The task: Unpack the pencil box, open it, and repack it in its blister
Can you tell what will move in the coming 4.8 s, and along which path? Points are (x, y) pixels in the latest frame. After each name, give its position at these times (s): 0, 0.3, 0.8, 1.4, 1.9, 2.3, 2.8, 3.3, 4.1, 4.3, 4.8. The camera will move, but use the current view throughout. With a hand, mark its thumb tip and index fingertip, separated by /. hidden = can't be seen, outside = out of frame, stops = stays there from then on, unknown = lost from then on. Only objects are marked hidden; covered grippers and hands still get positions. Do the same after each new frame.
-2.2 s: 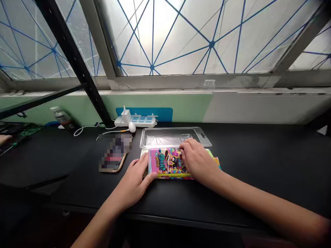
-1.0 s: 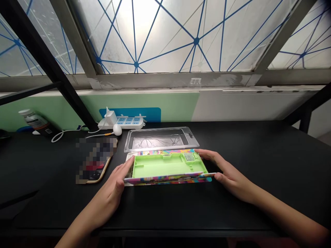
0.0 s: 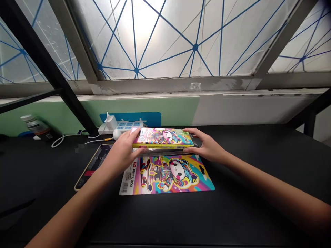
colorful cartoon pencil box: (162, 138) (159, 141) (158, 143) (155, 143) (154, 143) (152, 146) (152, 149) (153, 153) (153, 154) (153, 154) (161, 158)
printed cardboard backing card: (167, 174) (167, 174) (167, 174) (168, 180) (171, 188) (176, 195) (204, 157) (212, 161) (219, 158) (219, 158) (216, 167)
clear plastic blister tray: (160, 149) (160, 149) (159, 143) (158, 143) (156, 142) (154, 145) (154, 147) (155, 152) (156, 153) (156, 153) (164, 155)
left hand: (144, 146)/(141, 128) (142, 149)/(138, 135) (147, 153)/(141, 138) (156, 151)/(152, 138) (153, 152)/(151, 138) (158, 156)/(150, 142) (159, 159)/(152, 145) (158, 157)/(156, 150) (157, 159)/(159, 148) (157, 159)/(159, 148) (166, 166)/(168, 154)
right hand: (184, 148)/(183, 131) (179, 149)/(176, 134) (181, 152)/(177, 141) (173, 205)/(163, 175) (174, 170)/(178, 166) (177, 170)/(183, 169) (195, 138)/(200, 143) (194, 146)/(201, 150) (195, 149)/(199, 147) (195, 149)/(199, 147) (188, 151)/(193, 151)

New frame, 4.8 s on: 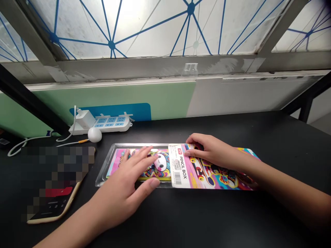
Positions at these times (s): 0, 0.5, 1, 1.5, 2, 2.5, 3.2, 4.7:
colorful cartoon pencil box: (150, 165) (159, 167) (121, 174) hidden hidden hidden hidden (159, 163)
printed cardboard backing card: (217, 167) (223, 165) (185, 166) (177, 167) (178, 166) (179, 166) (170, 164) (163, 180)
clear plastic blister tray: (151, 166) (160, 168) (116, 176) hidden hidden hidden hidden (160, 164)
left hand: (156, 178)/(159, 158) (111, 135)/(125, 143) (92, 137)/(115, 141) (148, 171)/(149, 154) (150, 172)/(147, 149) (148, 169)/(144, 148) (169, 200)/(177, 183) (154, 188)/(153, 154)
right hand: (184, 151)/(189, 149) (192, 154)/(194, 149) (149, 157)/(152, 142) (146, 217)/(132, 193) (175, 193)/(157, 169) (185, 166)/(180, 143) (180, 158)/(189, 145) (182, 178)/(171, 166)

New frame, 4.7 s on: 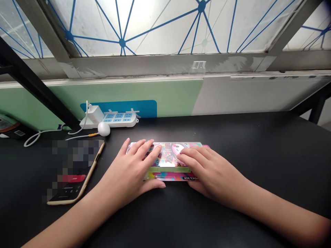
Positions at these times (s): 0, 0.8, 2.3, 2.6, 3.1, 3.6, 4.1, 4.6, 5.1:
colorful cartoon pencil box: (167, 157) (167, 156) (167, 164) (167, 169) (162, 165) (157, 161) (153, 157) (158, 152) (158, 149)
printed cardboard backing card: (170, 174) (171, 171) (171, 151) (173, 153) (172, 156) (173, 156) (209, 155) (224, 152) (255, 168)
clear plastic blister tray: (168, 158) (169, 157) (169, 167) hidden hidden hidden (153, 160) (160, 154) (160, 150)
left hand: (162, 180)/(160, 149) (156, 173)/(155, 147) (147, 163)/(150, 158) (148, 172)/(155, 153) (159, 182)/(156, 143) (157, 179)/(150, 142) (162, 180)/(156, 144) (158, 171)/(152, 143) (153, 157)/(151, 139)
right hand: (189, 172)/(178, 160) (188, 172)/(182, 145) (193, 159)/(185, 153) (186, 165)/(177, 154) (177, 179)/(167, 160) (190, 189)/(174, 159) (186, 183)/(176, 152) (194, 159)/(175, 148) (235, 172)/(211, 159)

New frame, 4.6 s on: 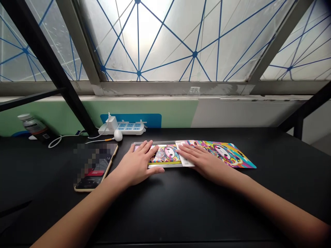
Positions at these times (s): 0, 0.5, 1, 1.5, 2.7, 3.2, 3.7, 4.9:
colorful cartoon pencil box: (163, 154) (163, 151) (166, 149) (164, 148) (161, 147) (168, 150) (171, 190) (173, 183)
printed cardboard backing card: (214, 154) (228, 160) (173, 178) (171, 172) stops
clear plastic blister tray: (164, 155) (165, 152) (169, 150) (166, 150) (163, 149) (168, 147) stops
left hand: (163, 168)/(158, 147) (159, 157)/(157, 144) (157, 153)/(157, 143) (160, 170)/(157, 142) (152, 148)/(148, 134) (145, 156)/(154, 147) (144, 202)/(147, 174) (140, 188)/(139, 170)
right hand: (191, 161)/(176, 151) (218, 165)/(201, 154) (144, 193)/(145, 187) (171, 146)/(170, 145) (173, 153)/(176, 140) (190, 155)/(185, 147) (202, 207)/(193, 191) (210, 206)/(200, 172)

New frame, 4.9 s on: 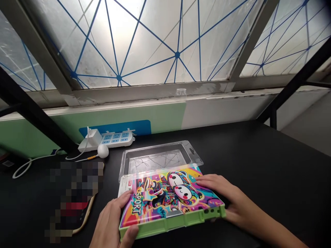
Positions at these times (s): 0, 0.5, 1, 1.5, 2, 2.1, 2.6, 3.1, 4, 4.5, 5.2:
colorful cartoon pencil box: (171, 203) (177, 206) (174, 208) (177, 207) (176, 221) (176, 220) (176, 212) (175, 208) (159, 158) (158, 158) (150, 157)
printed cardboard backing card: (163, 180) (163, 180) (163, 180) (163, 180) (163, 180) (163, 180) (163, 180) (163, 180) (163, 180) (166, 192) (174, 197)
left hand: (133, 222)/(131, 194) (136, 215)/(135, 203) (144, 230)/(125, 187) (146, 233)/(134, 190) (126, 238)/(133, 196) (138, 231)/(134, 193) (125, 226)/(130, 193) (146, 232)/(124, 187) (139, 168)/(132, 153) (157, 171)/(150, 157) (150, 171)/(146, 153)
right hand: (212, 222)/(197, 183) (207, 188)/(214, 195) (176, 202)/(174, 189) (169, 191)/(171, 188) outside outside/(213, 231) (218, 222)/(205, 180) (216, 214)/(207, 182) (186, 162)/(179, 151) (175, 237)/(158, 192) (174, 191)/(176, 183)

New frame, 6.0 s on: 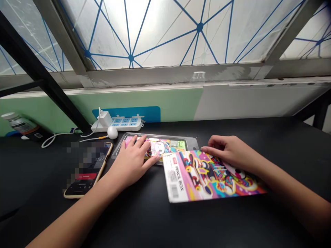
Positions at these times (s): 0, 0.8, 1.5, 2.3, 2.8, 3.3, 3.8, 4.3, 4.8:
colorful cartoon pencil box: (155, 147) (156, 165) (155, 165) (157, 164) (157, 164) (157, 164) (160, 166) (173, 175) (168, 170)
printed cardboard backing card: (213, 175) (230, 166) (234, 168) (237, 164) (237, 164) (244, 167) (242, 173) (233, 179) (225, 169)
clear plastic blister tray: (157, 148) (159, 166) (158, 167) (160, 166) (160, 165) (160, 166) (164, 169) (175, 178) (167, 172)
left hand: (157, 156)/(151, 147) (161, 168)/(164, 157) (160, 175)/(162, 158) (160, 175)/(164, 158) (160, 177)/(165, 158) (160, 177)/(164, 157) (165, 178)/(168, 160) (175, 171)/(177, 152) (129, 135)/(143, 131)
right hand: (201, 150)/(212, 154) (207, 150)/(210, 154) (211, 150)/(216, 153) (215, 149)/(219, 150) (214, 149)/(213, 148) (207, 154)/(205, 150) (200, 154)/(200, 151) (190, 158)/(193, 156) (185, 154)/(189, 150)

